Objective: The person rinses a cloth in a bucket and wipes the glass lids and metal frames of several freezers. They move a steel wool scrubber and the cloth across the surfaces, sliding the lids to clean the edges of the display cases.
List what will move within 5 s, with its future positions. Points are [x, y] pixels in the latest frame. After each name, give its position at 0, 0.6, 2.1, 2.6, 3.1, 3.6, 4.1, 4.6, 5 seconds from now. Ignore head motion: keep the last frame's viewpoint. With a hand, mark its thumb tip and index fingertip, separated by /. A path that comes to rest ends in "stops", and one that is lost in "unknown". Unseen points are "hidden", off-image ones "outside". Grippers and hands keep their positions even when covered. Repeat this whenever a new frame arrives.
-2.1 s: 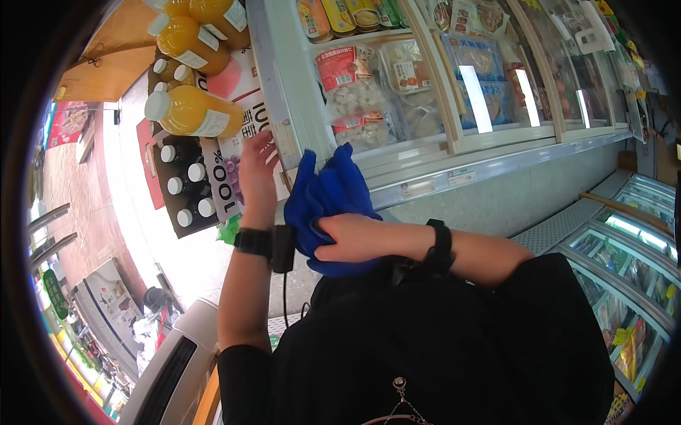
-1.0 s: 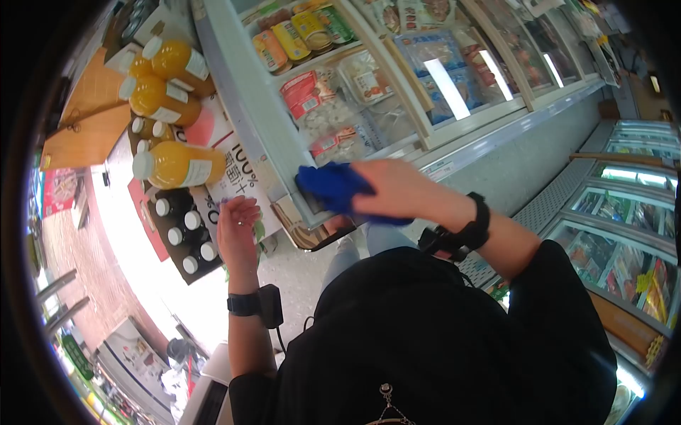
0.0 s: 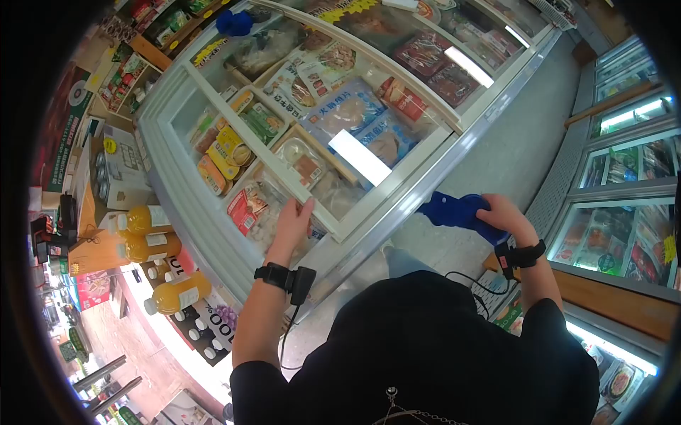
blue cleaning cloth: [464, 212] [463, 204] [469, 182] [397, 160] [344, 174] [401, 145] [324, 211] [301, 355] [351, 219]
sliding glass freezer lid with yellow price tags: [325, 96] [361, 93] [425, 46] stops
left hand: [311, 200]/[304, 210] [357, 152]/[349, 165] [435, 129]/[436, 125] [380, 153]/[383, 146] [320, 154]/[318, 151] [434, 149]/[437, 138] [331, 250]/[330, 242] [305, 360]/[307, 353] [362, 208]/[355, 185]
right hand: [478, 208]/[478, 202] [473, 204]/[473, 200] [474, 168]/[474, 182] [420, 129]/[415, 136] [395, 170]/[387, 149] [481, 137]/[476, 129] [463, 112]/[456, 110] [414, 97]/[417, 94] [413, 93]/[416, 91]

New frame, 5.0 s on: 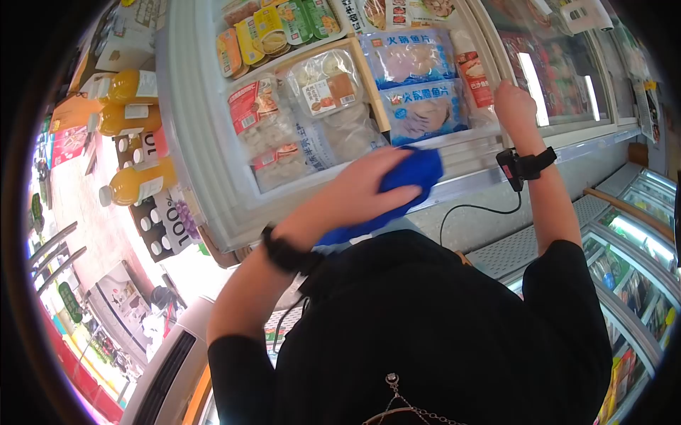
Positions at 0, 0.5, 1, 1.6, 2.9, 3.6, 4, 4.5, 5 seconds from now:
blue cleaning cloth: [392, 191] [358, 212] [276, 304] [293, 268] [270, 229] [278, 245] [271, 190] [296, 182] [294, 166]
steel wool scrubber: hidden hidden hidden hidden hidden outside [231, 86] [312, 135] [300, 138]
left hand: [415, 190]/[413, 154] [363, 200]/[349, 190] [282, 306]/[276, 297] [288, 279]/[285, 266] [274, 236]/[272, 230] [273, 250]/[274, 242] [253, 164]/[250, 149] [283, 144]/[289, 156] [276, 142]/[285, 151]
right hand: [504, 90]/[507, 90] [503, 89]/[504, 90] [490, 81]/[498, 88] [476, 30]/[478, 26] outside unknown

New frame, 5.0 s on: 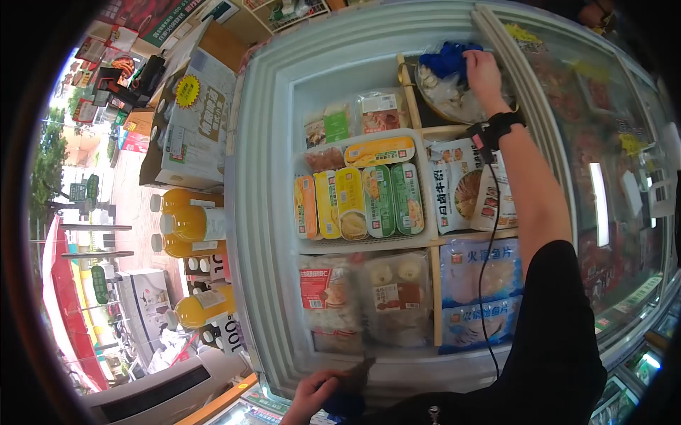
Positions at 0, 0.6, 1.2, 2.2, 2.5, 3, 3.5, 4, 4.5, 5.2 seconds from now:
blue cleaning cloth: [345, 403] outside outside outside outside outside outside outside outside outside
blue cloth strip: [449, 61] outside [340, 404] [235, 421] outside outside outside outside outside outside
steel wool scrubber: [355, 377] outside outside outside outside hidden outside outside hidden outside
sliding glass freezer lid with yellow price tags: [585, 149] [585, 149] [598, 171] [519, 172] [455, 193] [413, 229] [413, 226] [453, 267] stops
left hand: [335, 378]/[341, 383] outside/[332, 407] [340, 420]/[344, 415] outside outside outside outside outside unknown
right hand: [468, 50]/[467, 49] outside [542, 215]/[552, 200] [441, 204]/[457, 198] [329, 245]/[339, 235] [275, 296]/[281, 300] [255, 284]/[260, 282] [490, 374]/[483, 367] [660, 315]/[655, 311] [669, 258]/[664, 256]

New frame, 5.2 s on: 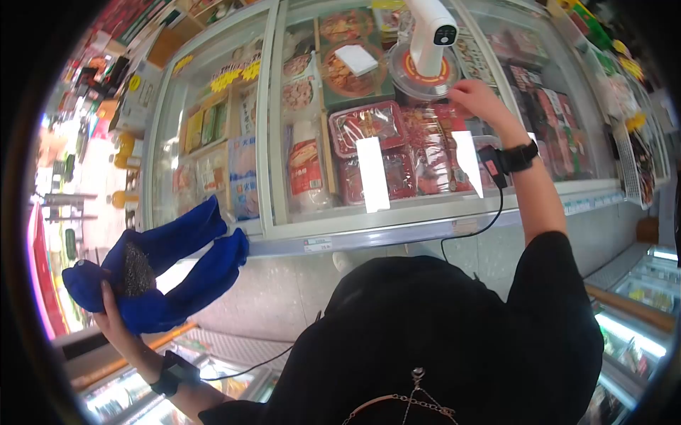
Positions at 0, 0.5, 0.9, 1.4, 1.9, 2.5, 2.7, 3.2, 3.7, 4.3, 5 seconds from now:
blue cleaning cloth: [189, 292] [236, 315] [226, 300] [216, 276] [212, 270] [212, 276] [212, 278] [222, 271] [184, 306] [203, 343] [146, 266]
blue cloth strip: [160, 244] [179, 285] [187, 274] [203, 233] [183, 220] [188, 220] [189, 222] [192, 218] [151, 269] [173, 325] [131, 214]
steel wool scrubber: [134, 271] [148, 319] [146, 298] [161, 241] [165, 235] [171, 234] [176, 237] [186, 230] [137, 279] [124, 255] [107, 214]
sliding glass freezer lid: [383, 112] [383, 112] [383, 112] [396, 134] [380, 95] [353, 139] [337, 145] [286, 145] [249, 166] [219, 176] [220, 159]
small flat white pack: [356, 60] [347, 57] [478, 110] [557, 132] stops
left hand: [105, 288]/[99, 272] [114, 347]/[108, 335] [122, 323]/[106, 305] [137, 271]/[121, 244] [128, 247]/[132, 242] [131, 259]/[123, 240] [136, 260]/[124, 242] [152, 259]/[137, 232] [131, 318]/[110, 292] [100, 360]/[110, 365] [75, 250]/[74, 234]
right hand: [449, 89]/[449, 95] [345, 70]/[348, 52] [486, 122]/[490, 107] [527, 125]/[535, 135] [514, 123]/[522, 135] [480, 121]/[492, 136] [455, 121]/[469, 134] [383, 122]/[399, 145] [322, 132]/[343, 153] [274, 144]/[291, 160] [260, 142]/[285, 146]

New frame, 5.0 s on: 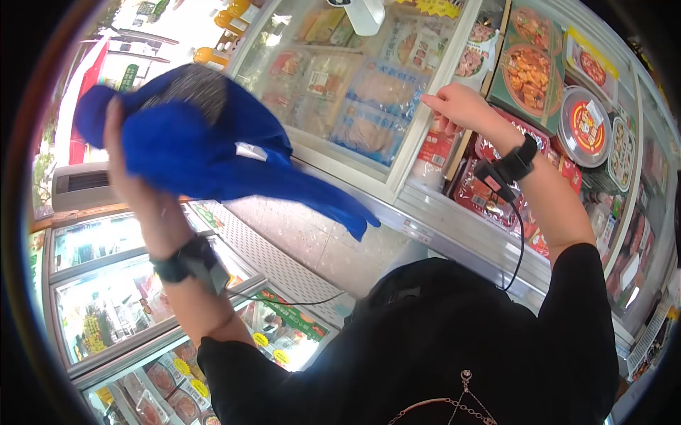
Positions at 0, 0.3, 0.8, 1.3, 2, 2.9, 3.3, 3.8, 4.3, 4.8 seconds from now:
blue cleaning cloth: [218, 170] [341, 122] [390, 163] [441, 238] [539, 332] [444, 208] [507, 242] [544, 377] [553, 355] [550, 337]
blue cloth strip: [229, 106] [303, 63] [329, 98] [317, 102] stops
steel wool scrubber: [191, 93] [292, 92] [375, 105] stops
sliding glass freezer lid: [346, 74] [359, 52] stops
left hand: [118, 123]/[126, 98] [303, 36]/[309, 38] [314, 79]/[301, 88] [408, 234]/[443, 217] [514, 342]/[520, 322] [389, 233]/[395, 229] [422, 199]/[428, 196] [508, 218]/[509, 218] [537, 359]/[543, 350] [534, 341]/[536, 330]
right hand: [420, 98]/[440, 117] [349, 120]/[352, 123] [406, 157]/[410, 139] [480, 231]/[473, 204] [567, 342]/[561, 318] [425, 217]/[422, 196] [495, 245]/[493, 235] [544, 361]/[542, 370] [567, 377]/[567, 369] [574, 361]/[578, 356]

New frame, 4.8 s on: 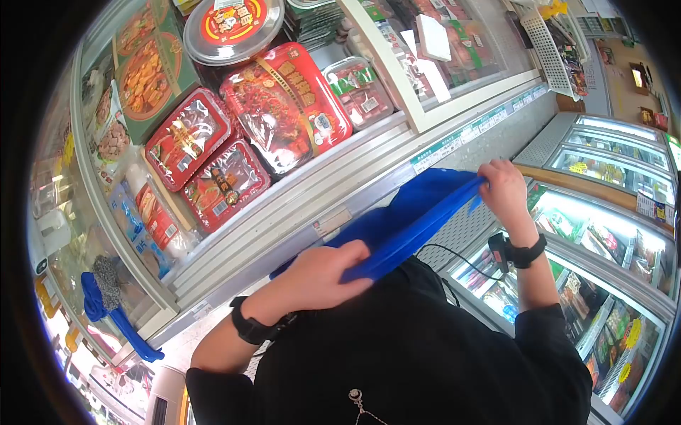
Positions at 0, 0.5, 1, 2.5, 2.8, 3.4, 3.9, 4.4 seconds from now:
blue cleaning cloth: [404, 221] [478, 158] [424, 162] [287, 232] [297, 232] [233, 351] [254, 366] [214, 281]
left hand: [364, 277]/[358, 260] [483, 204]/[479, 192] [399, 244]/[394, 230] [258, 243]/[254, 243] [248, 241]/[252, 244] [234, 368]/[218, 367] [260, 398]/[246, 384] [202, 290]/[188, 284]
right hand: [484, 184]/[482, 174] [510, 92]/[513, 93] [429, 118]/[457, 109] [279, 215]/[302, 203] [272, 235]/[273, 223] [227, 357]/[225, 349] [257, 343]/[247, 332] [240, 274]/[222, 260]

